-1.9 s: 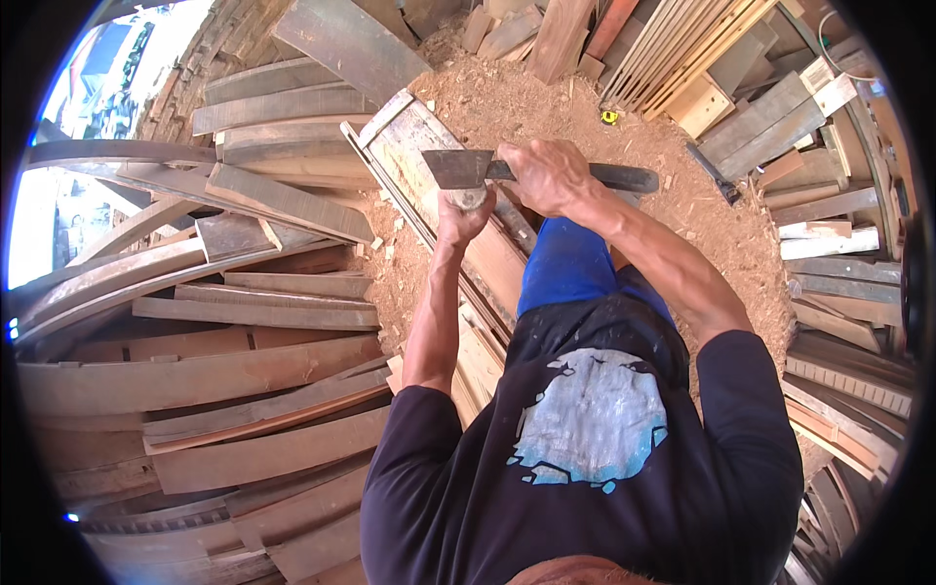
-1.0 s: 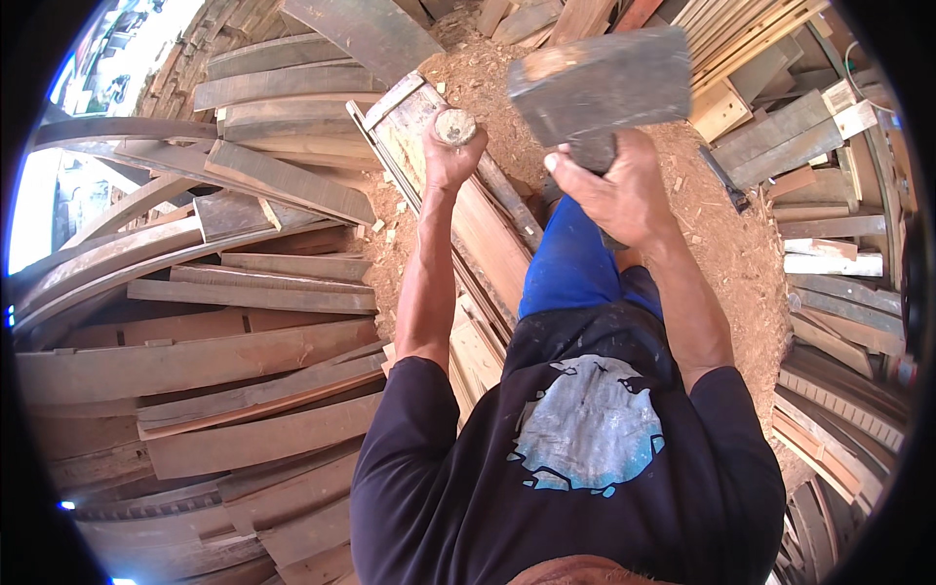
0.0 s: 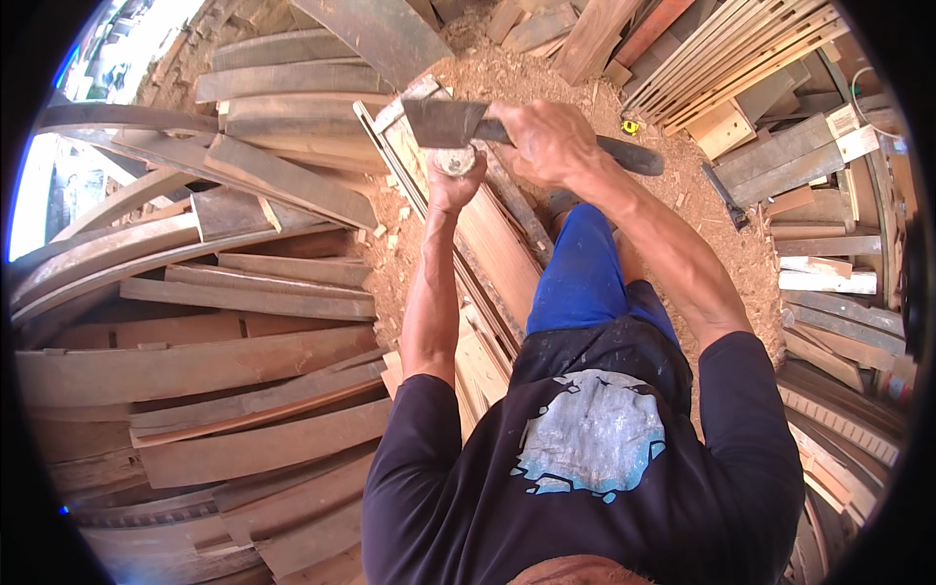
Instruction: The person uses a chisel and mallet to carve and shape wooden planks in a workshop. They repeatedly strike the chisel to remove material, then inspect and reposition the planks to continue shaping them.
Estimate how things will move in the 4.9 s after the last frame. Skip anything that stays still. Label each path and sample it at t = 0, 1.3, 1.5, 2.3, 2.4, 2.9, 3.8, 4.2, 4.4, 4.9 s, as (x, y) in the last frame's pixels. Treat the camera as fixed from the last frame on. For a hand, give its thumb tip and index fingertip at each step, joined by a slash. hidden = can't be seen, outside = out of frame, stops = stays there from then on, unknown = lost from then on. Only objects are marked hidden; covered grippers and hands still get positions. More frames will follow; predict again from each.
dark steel hatchet used as a mallet: (471, 126) (601, 85) (480, 132) (724, 99) (596, 118) (509, 153) (606, 218) (613, 213) (614, 212) (613, 76)
wooden-handled chisel: (455, 159) (458, 145) (460, 164) (468, 147) (485, 149) (486, 178) (455, 128) (460, 127) (454, 127) (463, 138)
left hand: (483, 151)/(471, 134) (488, 143)/(476, 128) (489, 148)/(472, 127) (496, 147)/(489, 138) (516, 152)/(504, 134) (512, 168)/(507, 146) (481, 125)/(471, 117) (484, 123)/(473, 116) (482, 129)/(472, 119) (484, 133)/(472, 124)
right hand: (506, 145)/(502, 129) (508, 126)/(510, 117) (511, 158)/(512, 139) (594, 121)/(598, 132) (540, 157)/(542, 146) (539, 182)/(538, 155) (553, 240)/(562, 246) (560, 235)/(565, 236) (558, 238)/(566, 236) (509, 104)/(513, 86)

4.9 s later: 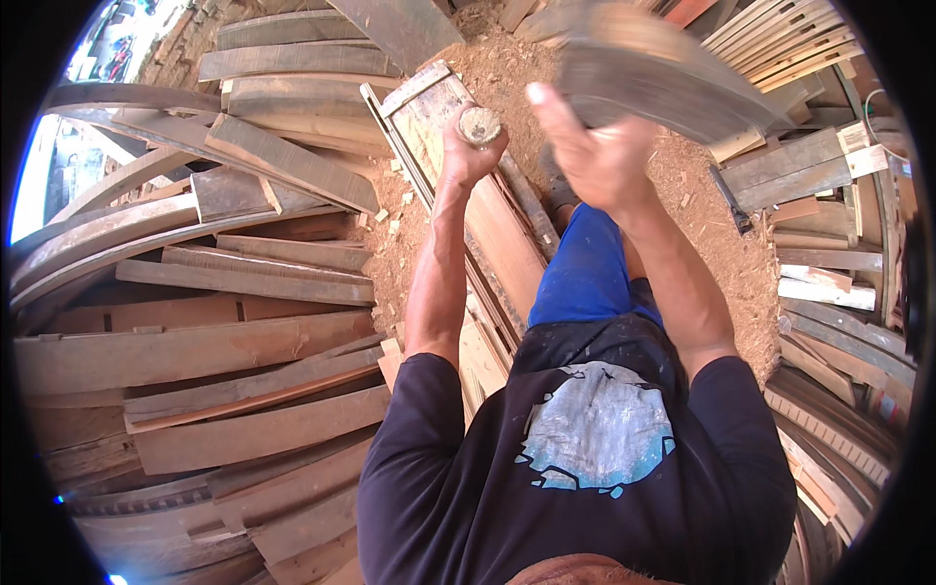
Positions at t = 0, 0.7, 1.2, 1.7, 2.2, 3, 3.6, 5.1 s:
dark steel hatchet used as a mallet: (643, 80) (557, 118) (627, 207) (636, 209) (663, 171) (530, 128) (689, 129) (631, 205)
wooden-handled chisel: (478, 127) (463, 117) (483, 104) (487, 107) (493, 121) (488, 149) (488, 121) (483, 124)
left hand: (500, 124)/(489, 113) (491, 110)/(477, 97) (514, 105)/(497, 93) (514, 110)/(502, 98) (520, 124)/(510, 113) (521, 127)/(512, 113) (517, 121)/(508, 108) (512, 127)/(504, 114)
right hand: (537, 97)/(542, 79) (537, 171)/(537, 132) (578, 228)/(588, 233) (584, 225)/(589, 231) (604, 185)/(610, 186) (557, 168)/(554, 146) (632, 164)/(633, 145) (585, 227)/(587, 212)

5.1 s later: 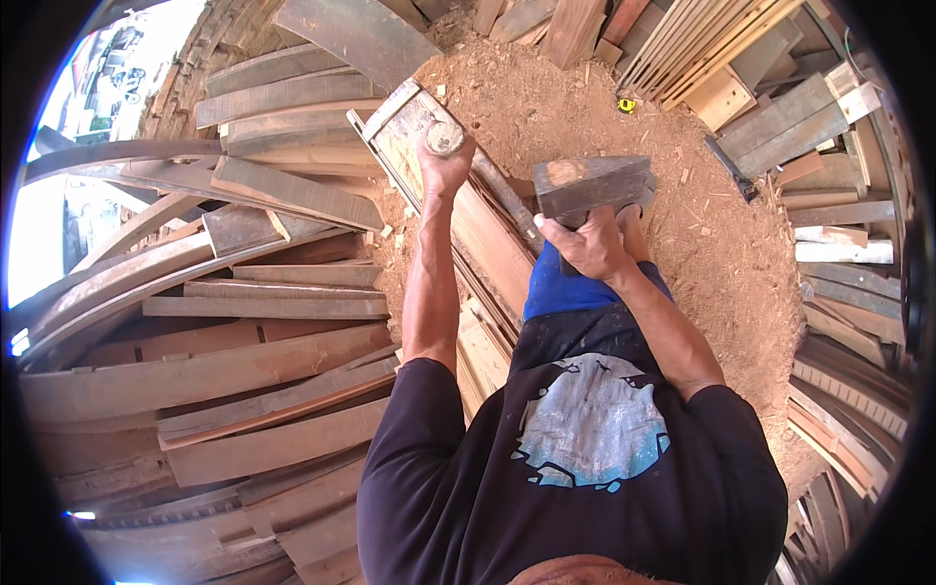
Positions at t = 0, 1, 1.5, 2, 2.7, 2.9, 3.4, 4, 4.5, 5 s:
dark steel hatchet used as a mallet: (588, 189) (617, 114) (536, 116) (632, 111) (558, 132) (593, 133) (652, 121) (517, 153) (607, 130) (628, 122)
wooden-handled chisel: (445, 137) (471, 149) (439, 146) (470, 152) (444, 146) (463, 153) (466, 156) (494, 181) (476, 155) (488, 165)
left hand: (473, 135)/(463, 125) (496, 150)/(484, 139) (465, 141)/(457, 132) (496, 151)/(484, 140) (472, 143)/(464, 133) (487, 150)/(477, 139) (494, 155)/(483, 145) (525, 168)/(517, 150) (503, 156)/(496, 146) (514, 168)/(504, 156)
right hand: (544, 220)/(544, 204) (537, 145)/(543, 136) (518, 168)/(520, 142) (572, 163)/(574, 140) (541, 181)/(546, 162) (563, 185)/(563, 162) (594, 167)/(600, 163) (535, 191)/(536, 169) (572, 179)/(576, 162) (582, 167)/(589, 155)

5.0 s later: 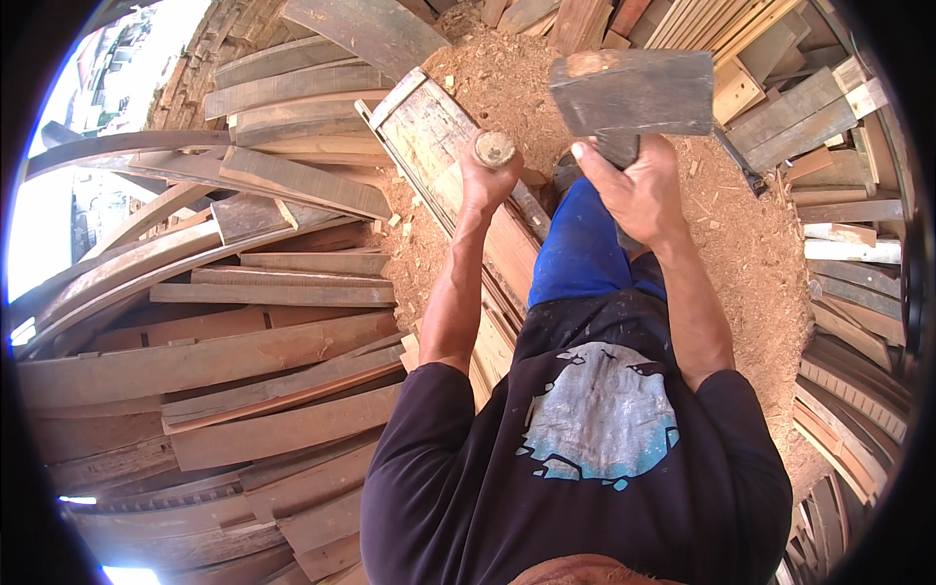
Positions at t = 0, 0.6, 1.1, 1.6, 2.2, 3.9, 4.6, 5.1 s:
dark steel hatchet used as a mallet: (629, 101) (565, 120) (631, 114) (537, 141) (580, 141) (592, 128) (552, 153) (609, 123)
wooden-handled chisel: (493, 149) (474, 152) (490, 152) (517, 171) (506, 173) (494, 167) (499, 181) (511, 172)
left hand: (519, 152)/(508, 140) (505, 147)/(497, 137) (517, 152)/(509, 144) (546, 166)/(535, 140) (532, 170)/(519, 163) (519, 166)/(514, 155) (535, 170)/(528, 153) (539, 172)/(530, 165)
right hand: (583, 145)/(590, 134) (552, 169)/(559, 150) (591, 160)/(598, 150) (558, 177)/(562, 161) (567, 189)/(576, 173) (563, 177)/(568, 154) (558, 198)/(558, 176) (589, 171)/(592, 156)

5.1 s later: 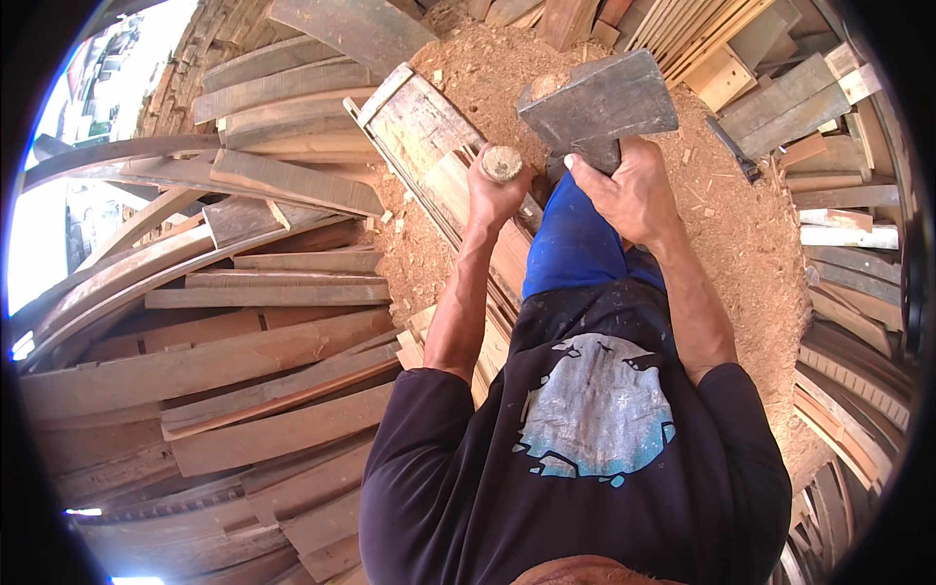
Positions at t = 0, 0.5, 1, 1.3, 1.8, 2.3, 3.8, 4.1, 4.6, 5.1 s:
dark steel hatchet used as a mallet: (597, 110) (548, 142) (606, 108) (621, 103) (538, 156) (586, 147) (575, 89) (557, 79) (489, 74) (475, 122)
wooden-handled chisel: (500, 164) (523, 176) (494, 156) (497, 156) (513, 185) (464, 156) (428, 120) (437, 126) (422, 122) (458, 151)
left hand: (528, 163)/(519, 156) (547, 170)/(537, 153) (523, 155)/(513, 150) (525, 160)/(514, 154) (542, 176)/(537, 158) (494, 140)/(479, 137) (456, 112)/(442, 106) (466, 120)/(454, 105) (454, 113)/(438, 98) (486, 139)/(476, 116)
right hand: (578, 160)/(580, 144) (564, 182)/(568, 169) (582, 158)/(584, 142) (584, 152)/(591, 138) (564, 188)/(563, 165) (562, 189)/(567, 157) (541, 142)/(543, 124) (518, 124)/(518, 101) (494, 128)/(501, 107) (499, 138)/(499, 121)

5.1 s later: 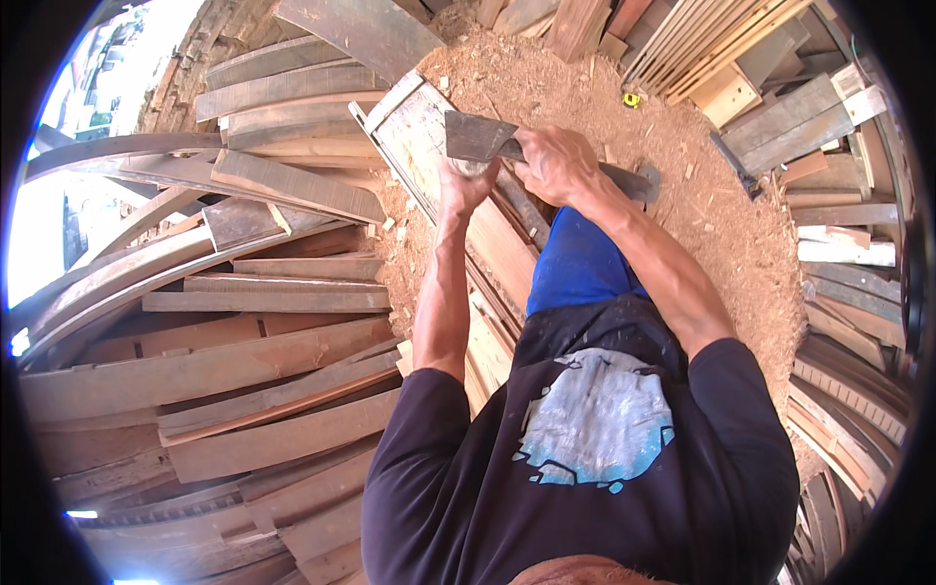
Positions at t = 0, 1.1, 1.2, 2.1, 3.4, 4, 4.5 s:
dark steel hatchet used as a mallet: (488, 139) (472, 115) (489, 106) (615, 208) (620, 169) (695, 215) (697, 183)
wooden-handled chisel: (468, 165) (455, 146) (432, 135) (467, 172) (519, 201) (654, 266) (668, 223)
left hand: (496, 153)/(487, 130) (476, 131)/(469, 111) (451, 122)/(445, 106) (501, 156)/(481, 153) (548, 189)/(528, 187) (624, 268)/(599, 223) (534, 273)/(511, 242)
right hand: (512, 156)/(513, 138) (504, 144)/(499, 116) (506, 161)/(504, 127) (567, 239)/(571, 220) (588, 217)/(593, 210) (657, 246)/(655, 229) (668, 217)/(654, 205)

